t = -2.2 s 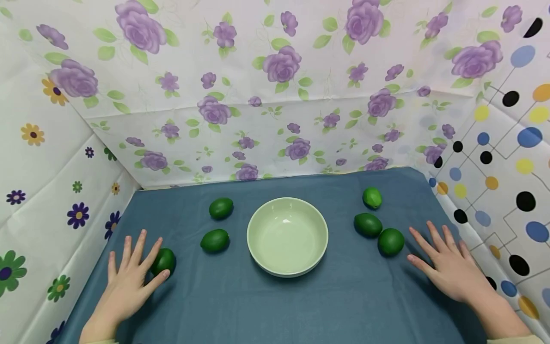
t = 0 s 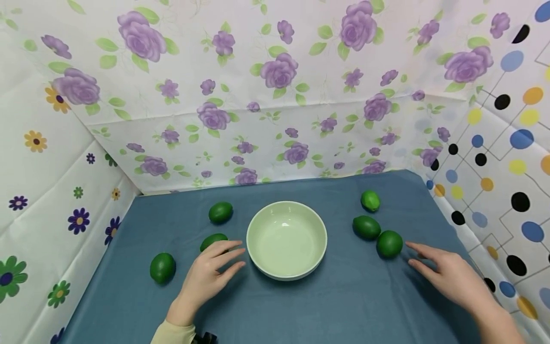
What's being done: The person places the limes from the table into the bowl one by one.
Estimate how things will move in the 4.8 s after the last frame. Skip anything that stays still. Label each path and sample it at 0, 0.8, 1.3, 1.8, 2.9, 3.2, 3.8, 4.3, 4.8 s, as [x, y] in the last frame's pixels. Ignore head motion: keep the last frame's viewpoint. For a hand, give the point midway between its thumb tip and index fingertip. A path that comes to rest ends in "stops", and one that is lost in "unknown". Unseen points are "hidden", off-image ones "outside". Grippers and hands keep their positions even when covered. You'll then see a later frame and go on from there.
left hand: [243, 256] [258, 259] stops
right hand: [398, 250] [390, 245] [385, 243] [384, 243] [379, 244] [379, 242] [381, 238] [383, 243] [384, 241]

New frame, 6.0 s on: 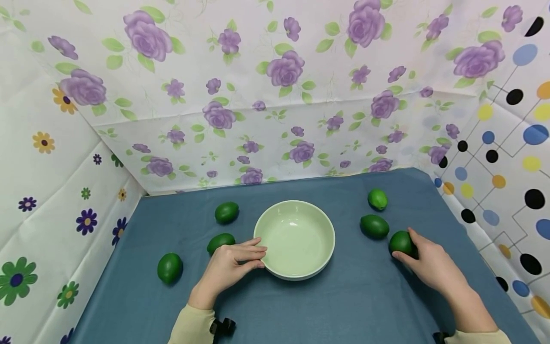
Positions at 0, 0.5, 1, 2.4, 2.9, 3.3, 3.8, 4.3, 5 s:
dark green lime: [402, 245] [402, 245] [406, 248] [379, 239] [363, 244] [351, 250] [336, 253] [323, 253] [306, 250]
right hand: [393, 239] [393, 238] [397, 241] [370, 235] [353, 239] [341, 246] [328, 251] [315, 251] [298, 248]

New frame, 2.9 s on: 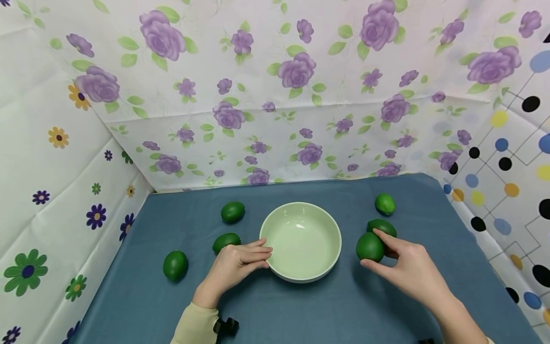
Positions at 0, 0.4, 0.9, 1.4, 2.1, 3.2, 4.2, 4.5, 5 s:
dark green lime: [370, 248] [358, 254] [344, 257] [330, 256] [313, 253] [287, 243] [280, 242] stops
right hand: [361, 242] [348, 250] [335, 254] [322, 254] [304, 250] [279, 239] [273, 238] stops

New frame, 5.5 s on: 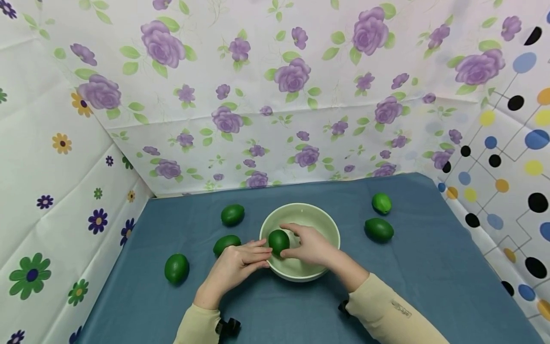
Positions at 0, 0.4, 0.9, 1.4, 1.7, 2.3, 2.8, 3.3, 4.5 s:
right hand: [276, 237] [283, 234] [297, 229] [305, 234] [317, 228] [332, 223] [349, 220] [363, 220] [375, 223]

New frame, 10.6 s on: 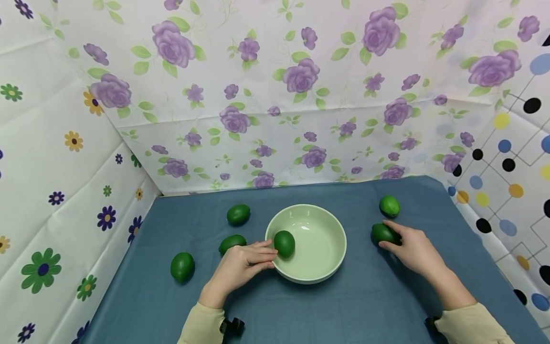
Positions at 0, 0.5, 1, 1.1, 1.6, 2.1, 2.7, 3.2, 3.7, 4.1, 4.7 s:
dark green lime: [385, 235] [382, 232] [378, 232] [376, 232] [375, 232] [372, 232] [367, 231] [364, 230] [358, 230] [355, 229] [346, 231]
right hand: [374, 229] [370, 228] [367, 227] [366, 227] [364, 227] [361, 226] [357, 226] [354, 224] [349, 225] [345, 225] [337, 226]

